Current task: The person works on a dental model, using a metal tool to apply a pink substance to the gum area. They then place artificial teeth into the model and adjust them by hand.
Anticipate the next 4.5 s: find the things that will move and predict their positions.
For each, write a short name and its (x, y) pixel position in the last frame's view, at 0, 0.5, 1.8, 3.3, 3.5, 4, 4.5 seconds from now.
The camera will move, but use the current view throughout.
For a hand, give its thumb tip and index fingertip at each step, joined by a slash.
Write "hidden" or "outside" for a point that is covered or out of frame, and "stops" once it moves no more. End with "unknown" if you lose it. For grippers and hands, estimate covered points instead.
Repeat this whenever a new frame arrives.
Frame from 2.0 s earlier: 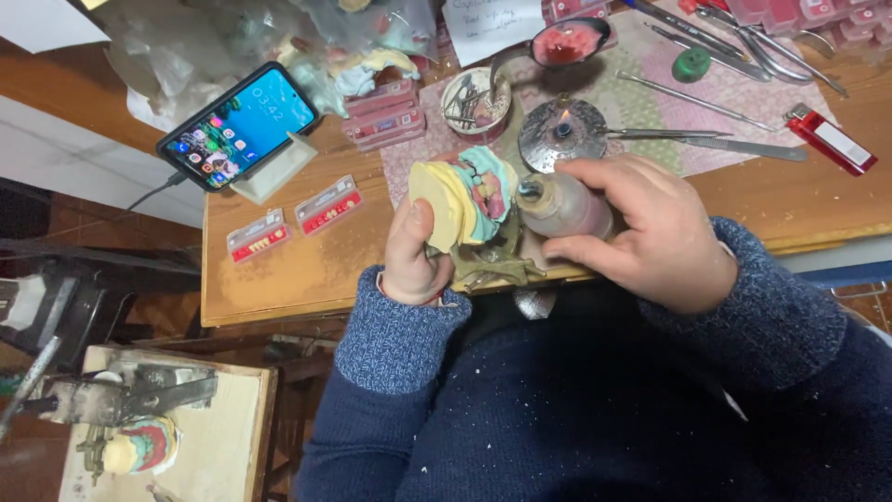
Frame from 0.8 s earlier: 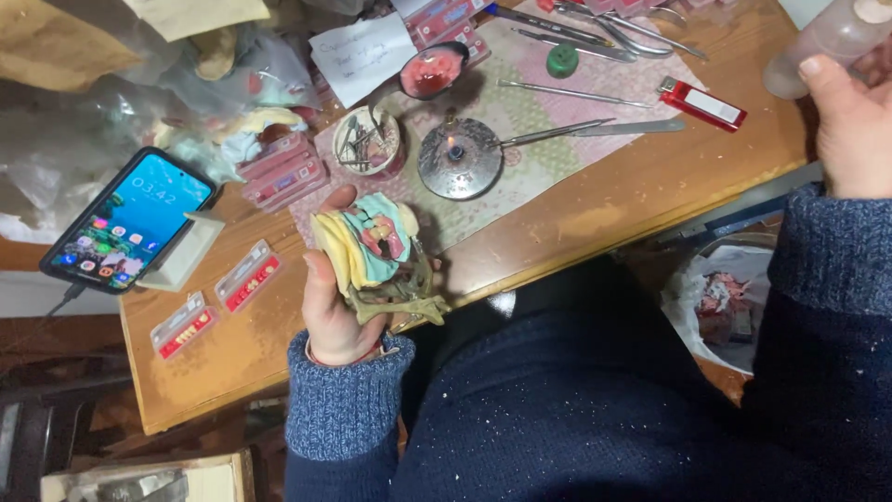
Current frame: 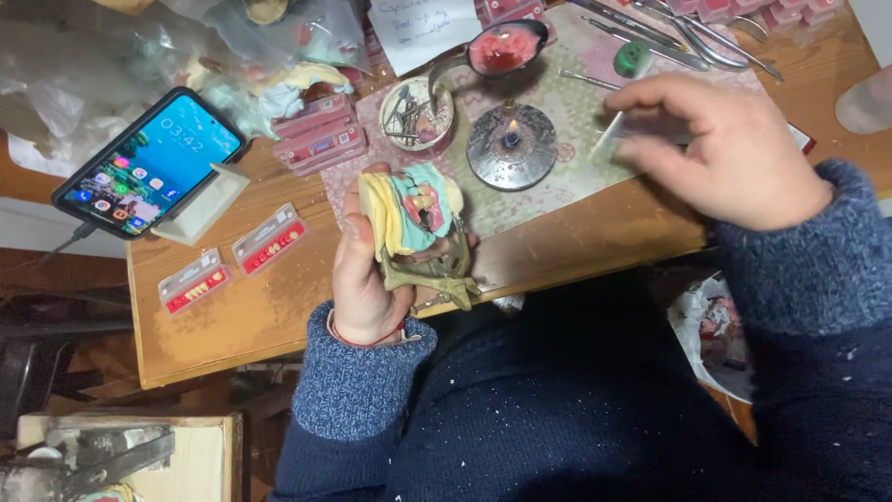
dental model on brass articulator: (415, 229) (431, 235) (431, 239) stops
metal wax spatula: (608, 135) (623, 117) (614, 125) (564, 215) stops
left hand: (347, 216)/(386, 167) (364, 212)/(401, 176) (375, 218)/(396, 175) stops
right hand: (623, 147)/(614, 106) (635, 103)/(601, 112) (621, 112)/(590, 128) (564, 213)/(535, 214) stops

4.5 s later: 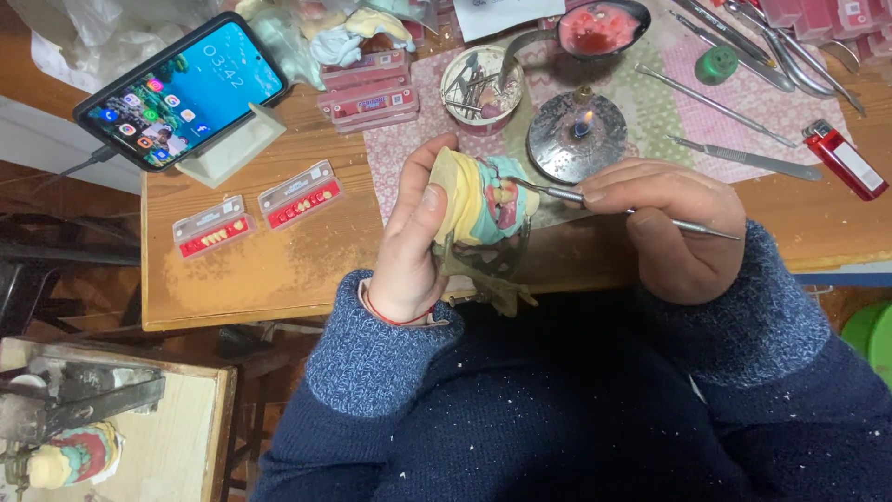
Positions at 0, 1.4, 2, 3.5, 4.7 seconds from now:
metal wax spatula: (624, 209) (629, 217) (728, 49) (628, 185) (635, 204)
right hand: (636, 207)/(601, 201) (641, 216)/(606, 208) (767, 33)/(701, 49) (652, 181)/(611, 189) (647, 200)/(615, 207)

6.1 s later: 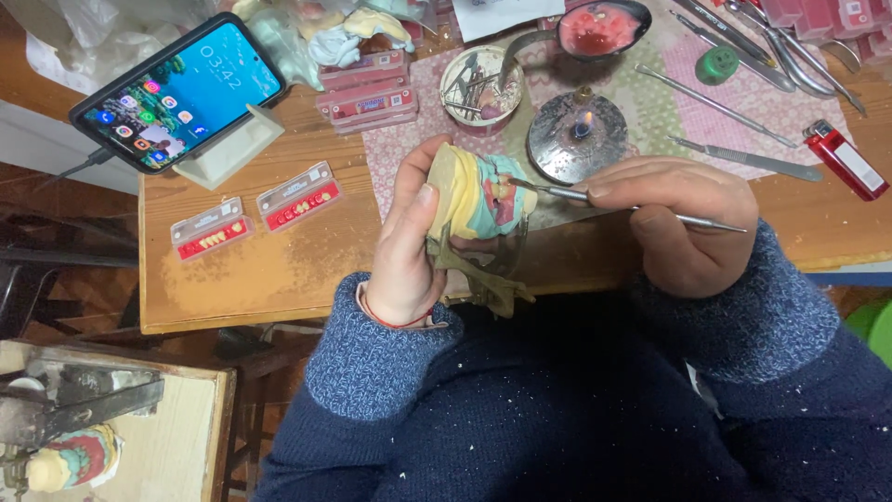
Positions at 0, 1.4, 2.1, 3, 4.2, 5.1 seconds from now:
metal wax spatula: (627, 205) (628, 213) (623, 219) (623, 235) (621, 234) (728, 94)
right hand: (635, 204)/(602, 196) (629, 212)/(604, 202) (622, 228)/(596, 203) (620, 251)/(597, 216) (619, 246)/(594, 217) (734, 89)/(712, 84)

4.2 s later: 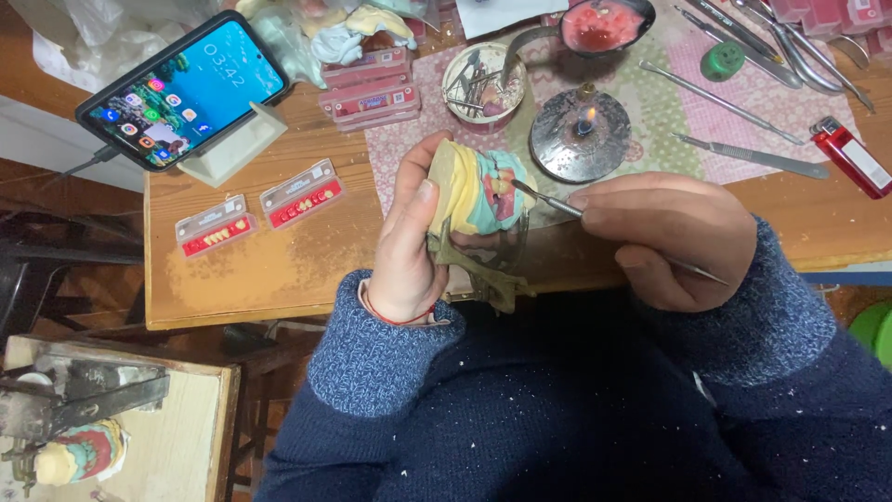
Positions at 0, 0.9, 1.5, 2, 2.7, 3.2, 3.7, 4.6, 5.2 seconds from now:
dental model on brass articulator: (478, 209) (482, 213) (342, 178) (231, 208) (210, 199) (217, 163) (397, 218) (506, 214) (488, 206)
metal wax spatula: (622, 233) (732, 92) (695, 134) stops
left hand: (428, 180)/(451, 136) (433, 181)/(454, 139) (296, 203)/(327, 141) (188, 265)/(194, 180) (172, 252)/(178, 156) (201, 232)/(189, 150) (425, 269)/(294, 212) (502, 273)/(433, 221) (493, 281)/(428, 189)
right hand: (619, 246)/(594, 216) (736, 88)/(714, 82) (694, 141)/(691, 128) (540, 297)/(518, 253) (427, 287)/(453, 182) (830, 251)/outside (751, 229)/(778, 216) (513, 317)/(545, 199) (553, 276)/(559, 163)

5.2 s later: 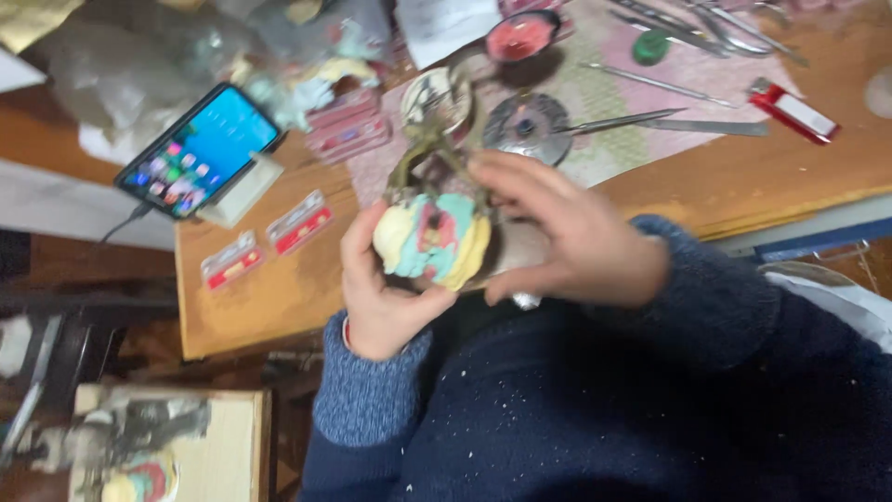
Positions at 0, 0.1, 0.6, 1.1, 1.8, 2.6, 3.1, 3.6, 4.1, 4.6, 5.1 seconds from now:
dental model on brass articulator: (435, 216) (420, 214) (406, 170) (413, 176) (420, 174) (422, 174) (423, 174) (427, 180) stops
metal wax spatula: (617, 121) (617, 121) (662, 106) (634, 21) (635, 26) (635, 84) (633, 86) (554, 156) (546, 173) (543, 169) (636, 17)
left hand: (459, 284)/(382, 209) (456, 277)/(368, 205) (464, 234)/(352, 170) (467, 237)/(362, 171) (472, 242)/(370, 170) (473, 238)/(371, 171) (466, 242)/(369, 172) (474, 250)/(377, 176) (472, 256)/(375, 181) (470, 253)/(375, 180) (467, 251)/(370, 183)
right hand: (500, 270)/(487, 168) (570, 189)/(573, 136) (645, 111)/(625, 102) (638, 21)/(615, 13) (657, 30)/(620, 17) (664, 68)/(634, 70) (666, 70)/(635, 78) (582, 142)/(554, 152) (567, 169)/(546, 175) (561, 168)/(542, 173) outside/(636, 24)

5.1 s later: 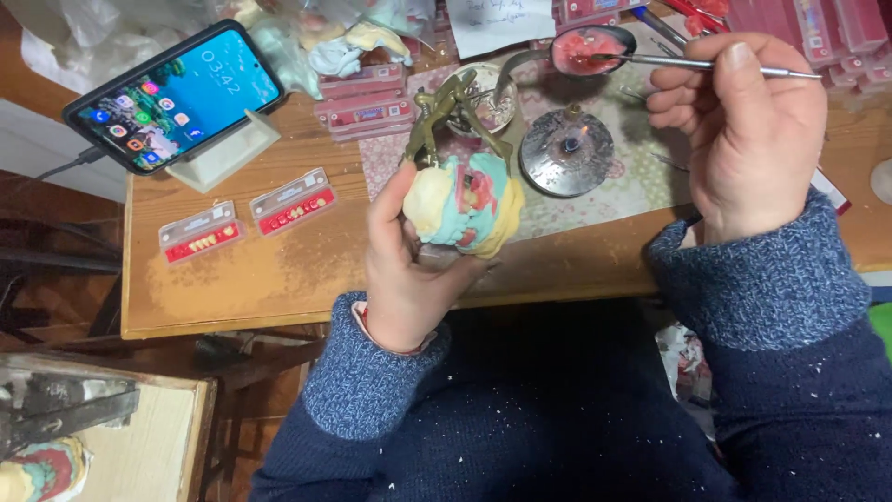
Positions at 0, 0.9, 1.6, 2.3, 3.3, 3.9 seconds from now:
metal wax spatula: (704, 64) (662, 126) (629, 181) (599, 205) (607, 240) (609, 254)
right hand: (737, 54)/(704, 71) (706, 106)/(675, 117) (667, 162)/(633, 173) (621, 199)/(592, 205) (617, 232)/(593, 226) (606, 243)/(590, 233)

